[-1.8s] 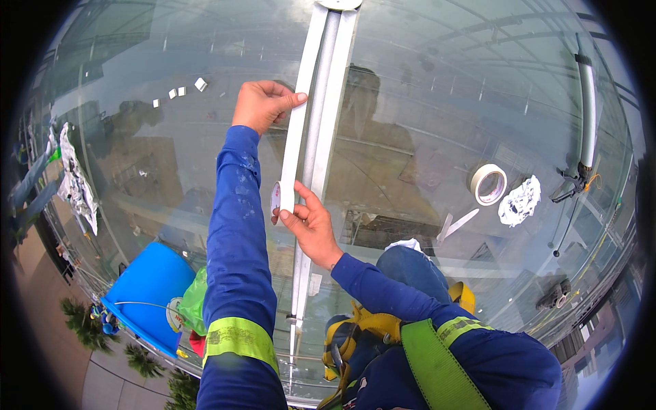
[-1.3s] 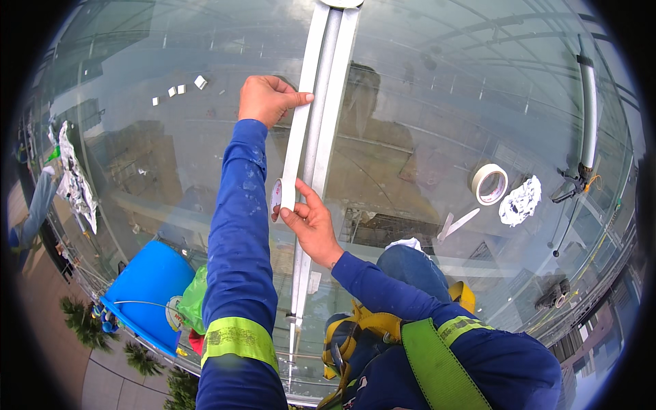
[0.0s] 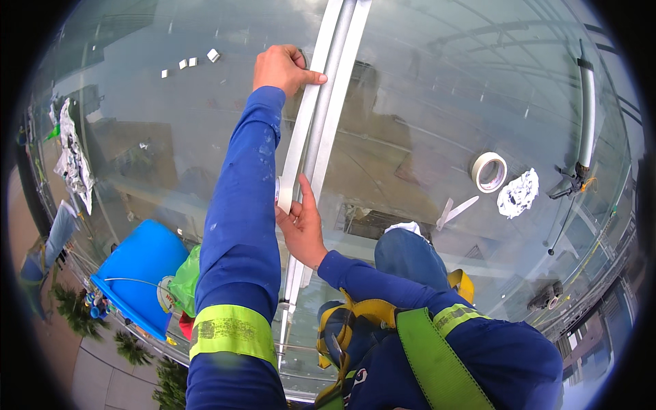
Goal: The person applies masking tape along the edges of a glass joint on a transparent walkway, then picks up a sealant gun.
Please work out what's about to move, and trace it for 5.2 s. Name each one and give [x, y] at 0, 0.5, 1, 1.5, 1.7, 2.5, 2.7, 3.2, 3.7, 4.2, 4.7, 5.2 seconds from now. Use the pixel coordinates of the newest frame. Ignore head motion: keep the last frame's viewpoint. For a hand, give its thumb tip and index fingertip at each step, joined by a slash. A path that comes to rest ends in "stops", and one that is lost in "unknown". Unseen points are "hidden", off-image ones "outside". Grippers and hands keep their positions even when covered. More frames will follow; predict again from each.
masking tape roll with pink-printed core: [283, 194] hidden hidden hidden hidden hidden hidden [277, 297] [281, 323] [285, 343] [293, 334] [300, 328]
left hand: [321, 80]/[295, 72] [289, 172]/[275, 161] [288, 228]/[280, 224] [290, 223]/[280, 222] [290, 223]/[280, 222] [318, 67]/[295, 67] [311, 122]/[279, 123] [272, 275]/[272, 271] [284, 266]/[279, 258] [286, 327]/[276, 317] [288, 320]/[282, 313] [289, 312]/[284, 307]
right hand: [273, 217]/[296, 184] [266, 321]/[260, 306] [272, 296]/[270, 289] unknown

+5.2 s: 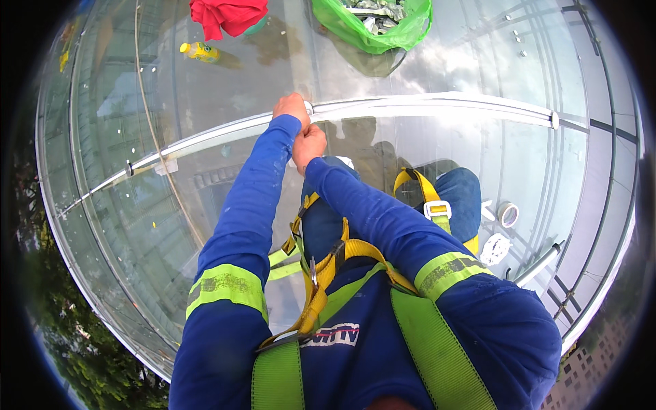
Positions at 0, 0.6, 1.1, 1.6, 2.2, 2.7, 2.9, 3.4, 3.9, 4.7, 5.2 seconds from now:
masking tape roll with pink-printed core: [302, 137] [318, 143] [382, 166] stops
left hand: [306, 115]/[309, 108] [301, 112]/[298, 108] [314, 101]/[309, 103] [316, 98]/[309, 101] [315, 98]/[307, 101] [315, 99]/[306, 100] [317, 99]/[307, 99] [322, 100]/[306, 99] [322, 99]/[307, 97] stops
right hand: [306, 125]/[305, 129] [301, 143]/[301, 136] [377, 158]/[384, 138] [424, 122]/[435, 99] [431, 121]/[446, 95] [429, 121]/[438, 96] [422, 120]/[426, 94] unknown

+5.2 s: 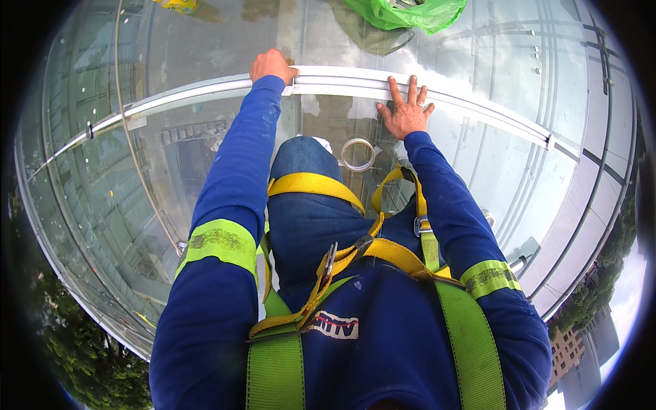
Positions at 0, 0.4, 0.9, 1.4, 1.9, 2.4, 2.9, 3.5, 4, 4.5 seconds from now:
left hand: [296, 72]/[284, 66] [309, 103]/[283, 93] [325, 133]/[307, 119] [327, 133]/[310, 119] [328, 134]/[311, 121] [324, 133]/[309, 120] [326, 134]/[311, 121] [314, 124]/[300, 117] [284, 74]/[277, 80] [283, 72]/[278, 74]
right hand: [380, 105]/[391, 77] [371, 80]/[373, 70] [303, 75]/[320, 59] [302, 76]/[318, 55] [293, 71]/[302, 66] [296, 59]/[298, 58] [289, 73]/[294, 74] [347, 79]/[348, 71] [300, 69]/[305, 65] [295, 73]/[303, 66]

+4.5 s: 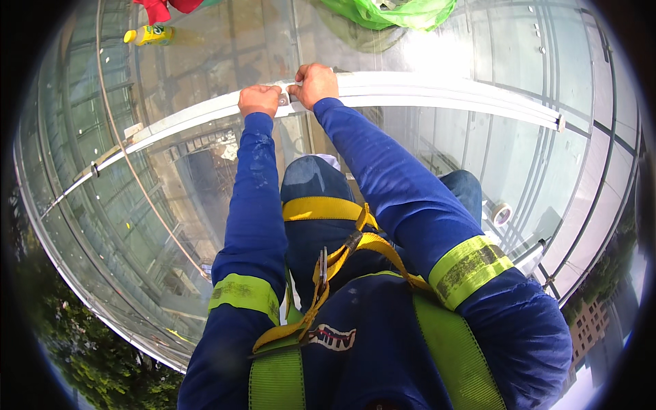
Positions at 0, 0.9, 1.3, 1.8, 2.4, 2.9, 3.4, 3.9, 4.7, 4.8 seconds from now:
masking tape roll with pink-printed core: hidden hidden hidden [373, 164] [464, 302] [457, 330] [471, 300] [503, 199] [502, 169] [502, 169]
short piece of masking tape: hidden hidden hidden hidden hidden hidden hidden [518, 181] [554, 128] [557, 123]
left hand: [279, 89]/[274, 91] [275, 89]/[267, 94] [275, 85]/[271, 84] [324, 127]/[315, 108] [423, 324]/[431, 280] [455, 336]/[460, 328] [483, 319]/[490, 309] [521, 186]/[519, 169] [556, 123]/[554, 118] [556, 117]/[555, 113]
right hand: [291, 88]/[299, 80] [288, 88]/[293, 85] [282, 90]/[282, 85] [378, 184]/[373, 172] [437, 316]/[453, 310] [433, 344]/[455, 334] [469, 305]/[470, 293] [494, 202]/[497, 199] [552, 133]/[549, 135] [555, 130]/[555, 131]

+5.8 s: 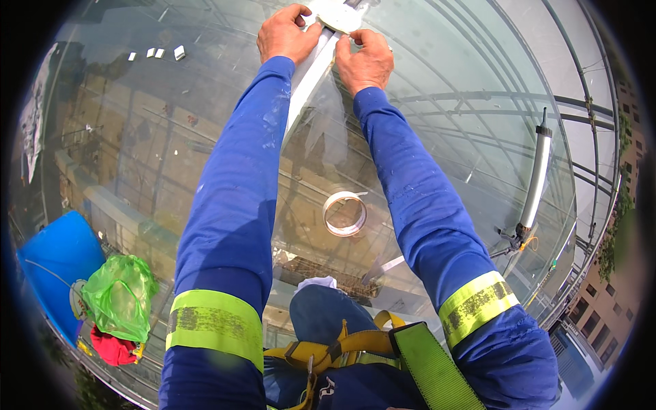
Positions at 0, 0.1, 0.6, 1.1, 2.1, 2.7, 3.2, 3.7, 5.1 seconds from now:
masking tape roll with pink-printed core: [344, 213] [344, 213] [344, 213] [344, 213] [344, 213] [331, 215] outside outside [265, 335]
left hand: [324, 27]/[308, 18] [328, 32]/[308, 18] [325, 29]/[300, 18] [322, 25]/[301, 22] [332, 45]/[334, 36] [252, 304]/[248, 296] outside outside [212, 361]/[206, 354]
right hand: [342, 38]/[352, 39] [340, 40]/[357, 37] [334, 37]/[360, 34] [335, 36]/[360, 36] [351, 41]/[358, 39] [310, 205]/[337, 196] outside outside [266, 318]/[255, 310]

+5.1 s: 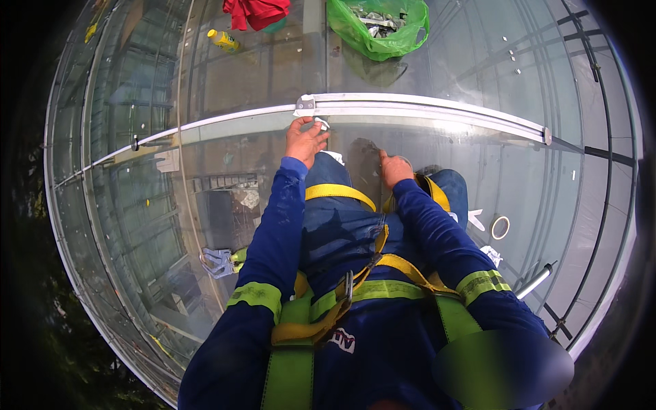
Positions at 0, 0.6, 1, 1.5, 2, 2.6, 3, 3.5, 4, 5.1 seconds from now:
masking tape roll with pink-printed core: [402, 166] [384, 179] stops
silver sealant gun: [533, 283] [533, 283] [533, 283] [533, 283] [533, 283] [533, 283] [533, 283] [533, 283] [533, 283] [511, 282]
short piece of masking tape: [321, 124] [314, 117] [313, 113] [306, 113] [306, 114] [310, 116] [304, 113] [315, 111] hidden hidden
left hand: [321, 124]/[312, 118] [303, 110]/[309, 115] [308, 108]/[304, 112] [306, 105]/[298, 104] [305, 105]/[300, 103] [307, 111]/[300, 99] [304, 100]/[295, 94] [308, 98]/[297, 91] [331, 178]/[327, 164] [348, 197]/[351, 188]
right hand: [384, 167]/[384, 155] [321, 128]/[321, 112] [316, 123]/[317, 121] [309, 125]/[309, 121] [308, 127]/[308, 123] [309, 128]/[310, 124] [305, 127]/[311, 113] [327, 125]/[328, 105] [500, 276]/[509, 279] [489, 292]/[493, 289]

